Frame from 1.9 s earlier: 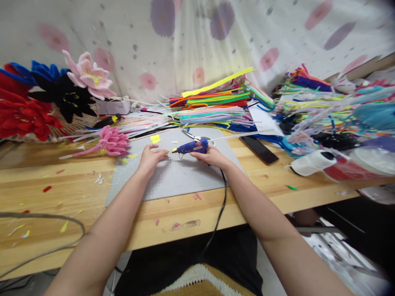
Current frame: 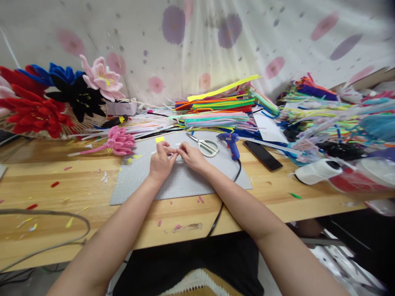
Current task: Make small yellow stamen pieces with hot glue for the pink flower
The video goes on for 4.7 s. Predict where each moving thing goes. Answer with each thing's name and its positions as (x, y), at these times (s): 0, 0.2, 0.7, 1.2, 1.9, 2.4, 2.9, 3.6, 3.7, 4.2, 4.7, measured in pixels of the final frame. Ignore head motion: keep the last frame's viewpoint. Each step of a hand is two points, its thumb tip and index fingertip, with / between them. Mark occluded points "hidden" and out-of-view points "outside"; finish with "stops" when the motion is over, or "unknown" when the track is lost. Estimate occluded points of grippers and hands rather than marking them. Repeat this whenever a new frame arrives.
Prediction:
short white stem piece: (173, 154) (174, 153) (175, 152) (172, 155) (174, 152) (174, 154) (175, 155) (155, 152) stops
left hand: (179, 154)/(168, 147) (180, 155)/(169, 146) (181, 156)/(173, 146) (177, 155)/(171, 145) (177, 156)/(173, 142) (178, 155)/(173, 141) (177, 156)/(172, 140) (141, 140)/(138, 133) (138, 140)/(136, 132) (127, 140)/(126, 135) (146, 145)/(140, 136)
right hand: (177, 150)/(179, 153) (179, 150)/(180, 154) (180, 151)/(182, 156) (184, 147)/(184, 155) (184, 147)/(184, 151) (180, 151)/(180, 155) (179, 151)/(179, 154) (173, 152)/(171, 154) (168, 152)/(167, 155) (154, 154)/(157, 155) (164, 154)/(159, 150)

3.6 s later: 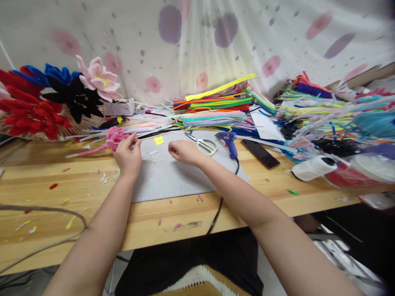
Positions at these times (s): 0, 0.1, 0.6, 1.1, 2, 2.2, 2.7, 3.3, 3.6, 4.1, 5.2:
left hand: (140, 141)/(137, 134) (137, 140)/(135, 133) (126, 141)/(125, 136) (145, 145)/(139, 136) (156, 144)/(149, 143) (160, 148)/(149, 143) (158, 151)/(147, 138) (153, 156)/(151, 141) stops
right hand: (172, 152)/(170, 153) (167, 152)/(167, 155) (153, 154)/(157, 155) (163, 154)/(158, 150) (162, 146)/(170, 143) (160, 149)/(168, 144) (159, 149)/(161, 142) (175, 145)/(176, 140) (191, 148)/(190, 143) (189, 152)/(186, 146) (159, 158)/(153, 153)

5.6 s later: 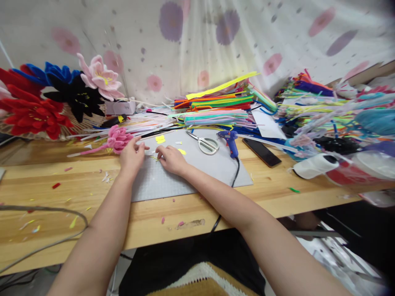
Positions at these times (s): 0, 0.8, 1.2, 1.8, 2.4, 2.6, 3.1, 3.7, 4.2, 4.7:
small yellow pipe cleaner piece: (182, 151) (182, 151) (182, 151) (180, 151) (180, 151) (180, 150) (179, 150) (175, 151) (172, 152) (164, 147)
left hand: (146, 145)/(142, 138) (147, 147)/(146, 139) (158, 149)/(157, 138) (157, 150)/(159, 144) (161, 151)/(164, 145) (162, 152)/(164, 145) (170, 152)/(168, 143) (174, 151)/(167, 146) (172, 150)/(164, 146) (162, 146)/(156, 145)
right hand: (162, 158)/(155, 154) (195, 147)/(194, 147) (189, 153)/(186, 147) (184, 152)/(185, 143) (184, 153)/(184, 143) (185, 151)/(184, 142) (181, 149)/(183, 140) (177, 153)/(179, 142) (195, 144)/(193, 137) (206, 147)/(208, 144)

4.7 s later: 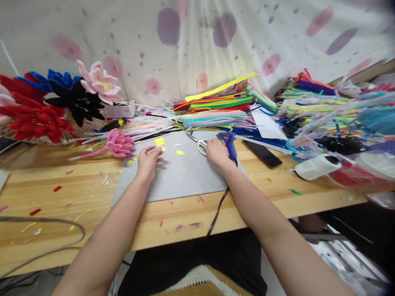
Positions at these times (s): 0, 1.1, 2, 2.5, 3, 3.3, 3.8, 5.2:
white-handled scissors: (201, 145) (189, 147) (180, 162) (180, 160) (193, 144) (203, 143) (201, 145) (199, 146)
small yellow pipe cleaner piece: (163, 149) (154, 144) (154, 144) (157, 143) (161, 146) (179, 151) stops
left hand: (161, 148)/(155, 147) (150, 146)/(148, 146) (151, 148)/(150, 145) (156, 148)/(155, 145) (160, 148)/(154, 148) (176, 151)/(172, 147) (176, 152)/(177, 142) (152, 154)/(151, 144)
right hand: (205, 148)/(208, 146) (183, 144)/(182, 153) (175, 152)/(172, 173) (176, 151)/(174, 169) (188, 145)/(190, 150) (204, 148)/(206, 144) (202, 150)/(205, 146) (201, 146)/(198, 141)

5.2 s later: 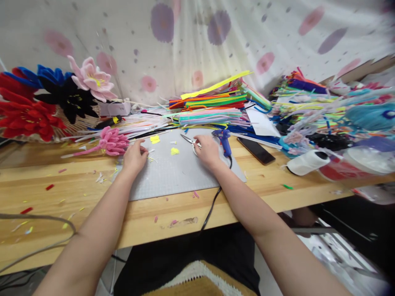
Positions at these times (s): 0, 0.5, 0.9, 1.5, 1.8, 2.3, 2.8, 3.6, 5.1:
blue hot glue gun: (223, 137) (223, 137) (223, 137) (223, 137) (223, 137) (223, 137) (223, 137) (224, 137) (190, 148)
short white stem piece: (151, 151) (151, 152) (151, 152) (151, 152) (151, 152) (151, 152) (158, 153) (161, 151) (168, 151)
left hand: (147, 152)/(146, 142) (148, 152)/(145, 140) (150, 153)/(145, 140) (148, 152)/(143, 140) (147, 153)/(145, 143) (144, 146)/(143, 140) (159, 153)/(160, 142) (160, 151)/(156, 140) (167, 154)/(162, 143)
right hand: (196, 144)/(194, 139) (164, 147)/(159, 138) (157, 150)/(150, 141) (157, 150)/(154, 141) (159, 148)/(158, 140) (166, 149)/(163, 141) (167, 151)/(161, 143) (222, 154)/(230, 157) (186, 154)/(188, 153)

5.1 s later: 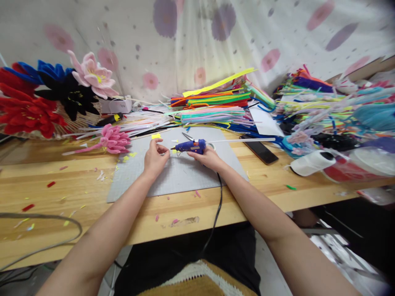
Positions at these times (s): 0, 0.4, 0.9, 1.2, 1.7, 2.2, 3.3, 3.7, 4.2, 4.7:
blue hot glue gun: (192, 146) (192, 146) (194, 145) (213, 133) (215, 133) stops
small yellow pipe cleaner piece: (174, 151) (174, 151) (174, 151) (174, 151) (174, 151) (174, 151) (180, 143) (169, 150) stops
right hand: (188, 153)/(189, 152) (188, 153)/(190, 153) (190, 151)/(193, 153) (206, 138)/(209, 142) (210, 140)/(218, 138) (187, 147)/(190, 144) (183, 143)/(184, 139) (170, 153)/(173, 148) stops

